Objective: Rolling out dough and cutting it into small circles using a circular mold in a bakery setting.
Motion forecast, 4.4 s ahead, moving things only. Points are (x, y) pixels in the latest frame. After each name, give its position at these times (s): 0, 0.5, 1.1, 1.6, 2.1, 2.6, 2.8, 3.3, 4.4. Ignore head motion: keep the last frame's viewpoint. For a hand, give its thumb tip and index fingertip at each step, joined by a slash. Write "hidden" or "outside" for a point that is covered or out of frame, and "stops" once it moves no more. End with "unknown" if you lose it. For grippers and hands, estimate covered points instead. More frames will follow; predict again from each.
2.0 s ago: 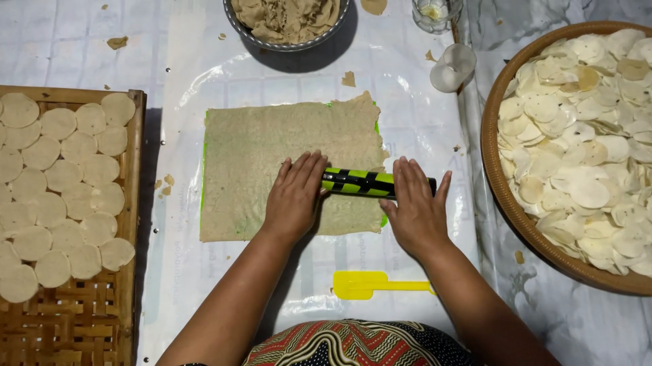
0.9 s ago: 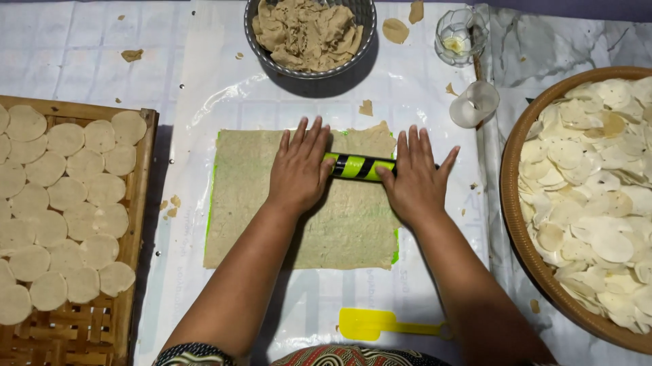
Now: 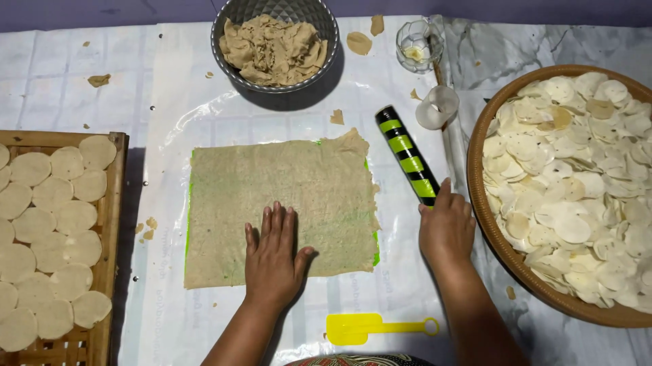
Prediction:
green and black striped rolling pin: (412, 163) (426, 164) stops
translucent plastic cup mold: (437, 108) (442, 115) (375, 255) (364, 246) (365, 238) (363, 240) (362, 240) (330, 259) (324, 251)
left hand: (312, 246)/(288, 210) (317, 254)/(294, 218) (300, 258)/(288, 219) (283, 259)/(286, 220) (277, 266)/(269, 235) (216, 258)/(193, 231) (214, 257)/(192, 229) stops
right hand: (423, 207)/(449, 181) (435, 130)/(443, 131) (385, 275)/(379, 269) (376, 266)/(370, 259) (347, 233)/(364, 222) (348, 234)/(366, 228) (347, 232)/(365, 226) (324, 261)/(339, 239) (316, 250)/(332, 230)

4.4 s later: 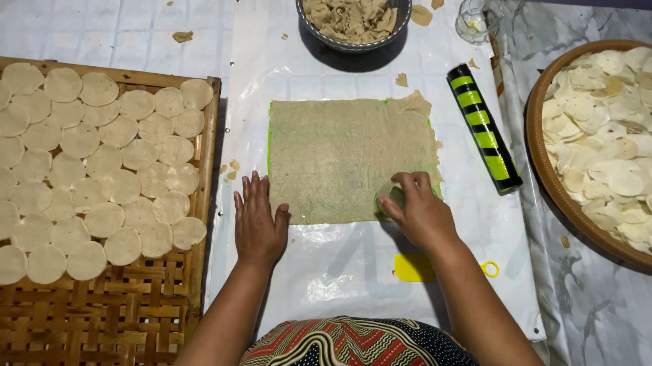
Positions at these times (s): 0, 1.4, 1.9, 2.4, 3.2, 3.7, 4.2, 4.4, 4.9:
translucent plastic cup mold: (393, 199) (358, 200) (330, 205) (325, 201) (296, 208) (288, 204) (285, 177) (278, 176) (277, 175)
left hand: (287, 201)/(266, 178) (282, 201)/(265, 177) (282, 201)/(264, 178) (256, 204)/(252, 178) stops
right hand: (385, 198)/(396, 184) (349, 207)/(355, 184) (323, 212)/(326, 190) (309, 205)/(322, 193) (294, 221)/(292, 194) (278, 215)/(283, 199) (270, 179)/(278, 162) (265, 183)/(272, 167) (264, 184)/(271, 168)

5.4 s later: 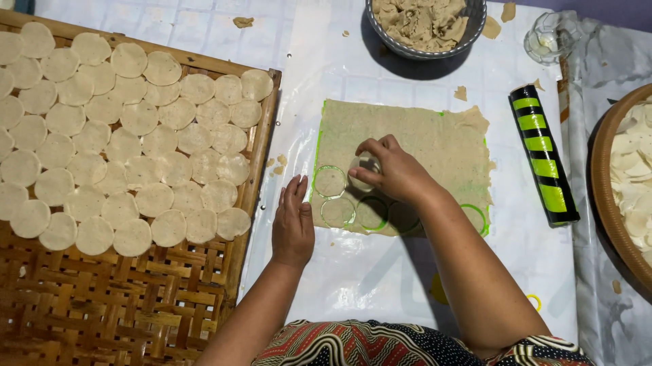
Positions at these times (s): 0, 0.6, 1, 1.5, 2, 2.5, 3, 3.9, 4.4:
translucent plastic cup mold: (365, 171) (359, 179) (385, 170) (397, 183) (395, 179) (435, 181) (430, 183) (469, 191) (470, 192)
left hand: (305, 203)/(300, 178) (307, 205)/(300, 180) (307, 204)/(300, 179) (308, 204)/(303, 180) (309, 202)/(302, 179) (310, 202)/(303, 178) (311, 203)/(304, 179) (314, 205)/(307, 183) (317, 203)/(313, 186)
right hand: (355, 170)/(361, 156) (346, 184)/(355, 171) (376, 165)/(383, 150) (383, 184)/(390, 173) (382, 178)/(392, 168) (424, 180)/(432, 167) (421, 180)/(428, 171) (457, 192)/(464, 179) (464, 187)/(466, 180)

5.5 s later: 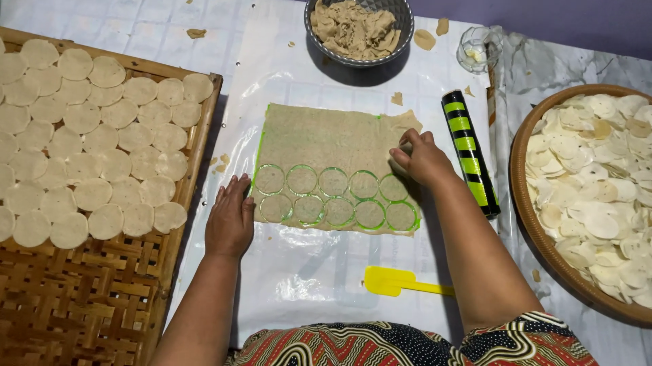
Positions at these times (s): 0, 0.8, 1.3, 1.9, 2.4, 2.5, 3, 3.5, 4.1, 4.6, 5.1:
translucent plastic cup mold: (404, 155) (373, 156) (371, 154) (351, 149) (336, 151) (335, 150) (335, 151) (301, 150) (299, 149) (272, 149) (267, 149)
right hand: (392, 150)/(404, 146) (363, 151)/(372, 143) (360, 152)/(370, 146) (338, 144)/(348, 132) (323, 152)/(333, 144) (323, 150)/(334, 142) (323, 148)/(335, 141) (289, 148)/(300, 139) (288, 147)/(299, 139) (259, 146)/(268, 135) (254, 149)/(265, 140)

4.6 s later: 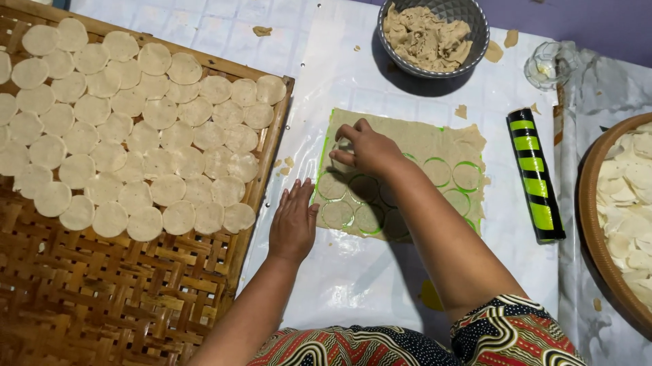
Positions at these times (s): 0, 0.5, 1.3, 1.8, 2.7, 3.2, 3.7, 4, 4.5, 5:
translucent plastic cup mold: (344, 156) (338, 154) (338, 122) (340, 120) (372, 124) (390, 118) (403, 135) (405, 134) (432, 121) (433, 138)
right hand: (333, 152)/(341, 141) (326, 154)/(336, 145) (327, 123)/(337, 115) (329, 119)/(339, 112) (360, 122)/(371, 117) (382, 105)/(391, 98) (392, 132)/(402, 127) (394, 129)/(403, 125) (426, 106)/(435, 102) (425, 132)/(434, 128)

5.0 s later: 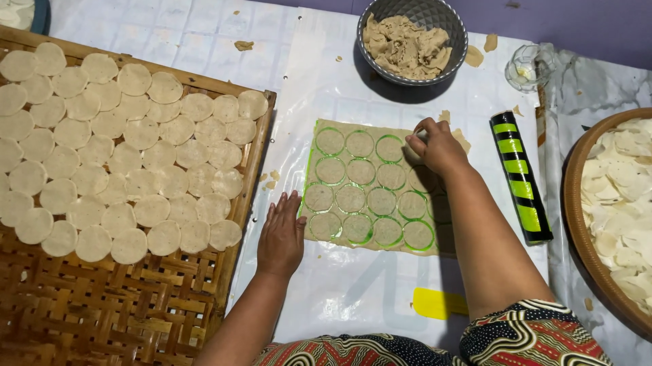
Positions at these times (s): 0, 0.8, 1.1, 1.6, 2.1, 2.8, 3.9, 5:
translucent plastic cup mold: (418, 144) (461, 133) (453, 148) (450, 149) (451, 145) hidden hidden (514, 164)
right hand: (408, 139)/(418, 134) (456, 120)/(463, 114) (445, 141)/(453, 134) (441, 142)/(451, 137) (441, 137)/(452, 134) (508, 157)/(522, 143) (456, 106)/(456, 107) (475, 191)/(476, 178)

